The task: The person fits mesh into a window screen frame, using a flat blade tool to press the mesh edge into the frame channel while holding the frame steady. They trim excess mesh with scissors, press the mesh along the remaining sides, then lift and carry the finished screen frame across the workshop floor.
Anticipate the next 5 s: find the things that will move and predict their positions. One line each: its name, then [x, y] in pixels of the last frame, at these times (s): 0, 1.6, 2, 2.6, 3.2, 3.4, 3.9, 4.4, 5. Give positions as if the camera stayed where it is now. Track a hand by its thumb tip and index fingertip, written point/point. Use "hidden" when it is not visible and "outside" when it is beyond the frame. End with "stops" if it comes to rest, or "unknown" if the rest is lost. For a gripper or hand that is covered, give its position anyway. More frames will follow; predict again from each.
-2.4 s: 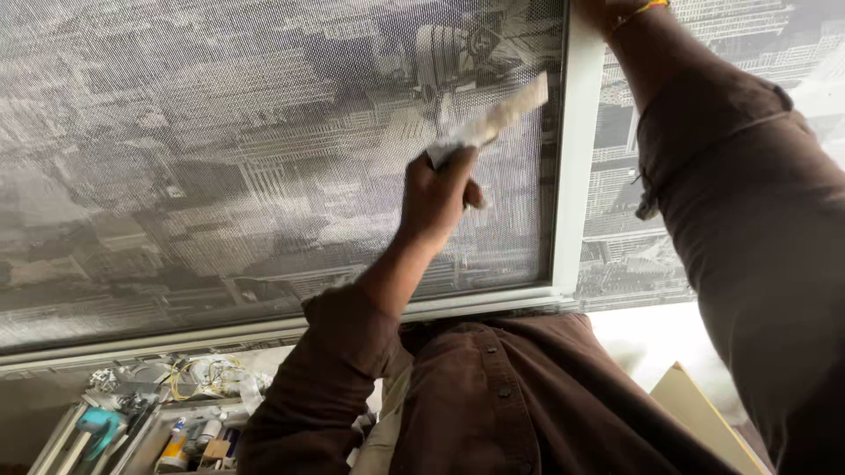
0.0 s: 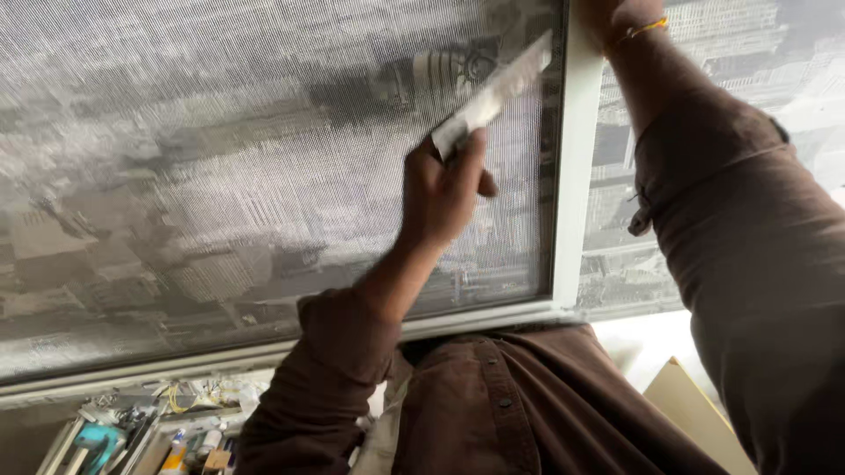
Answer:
flat metal blade tool with dark handle: [486, 102] [491, 39] [531, 79] [469, 109] [483, 290] [560, 250] [767, 192] stops
white window screen frame with mesh: hidden hidden hidden [190, 148] [235, 218] [235, 218] [262, 222] [211, 246] [252, 266]
left hand: [481, 136]/[488, 123] [497, 64]/[508, 62] [541, 104]/[541, 74] [452, 148]/[468, 133] [477, 301]/[483, 278] [538, 261]/[535, 244] [485, 285]/[461, 263] [446, 300]/[405, 299] [419, 331]/[371, 327]

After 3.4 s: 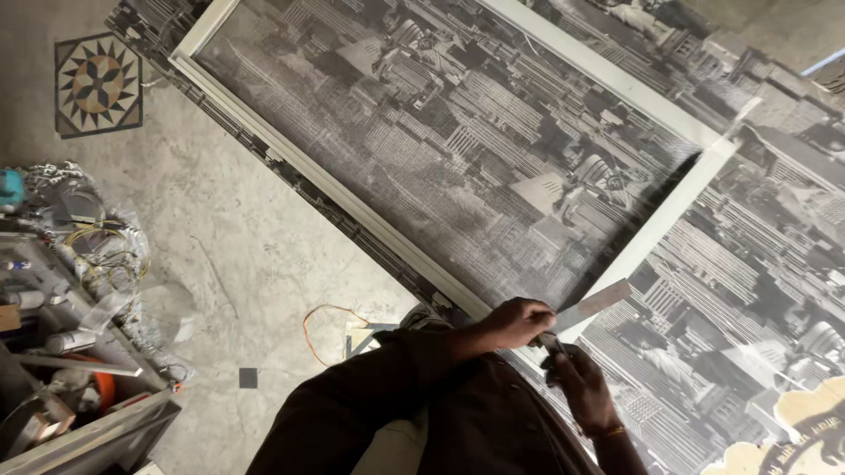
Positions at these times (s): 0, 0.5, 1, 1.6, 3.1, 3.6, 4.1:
flat metal blade tool with dark handle: [573, 317] [703, 404] stops
white window screen frame with mesh: [449, 139] [452, 153] [431, 132] [435, 157] [375, 151] [365, 169] [362, 186]
left hand: [550, 319]/[549, 318] [489, 325]/[490, 295] [464, 303]/[435, 283] [431, 301]/[393, 280] [187, 354]/[203, 343] [288, 368]/[265, 350] [242, 350]/[230, 337]
right hand: [564, 355]/[551, 353] [673, 393]/[694, 391] [574, 313]/[580, 321] [551, 351]/[550, 355] outside outside outside/[444, 470]

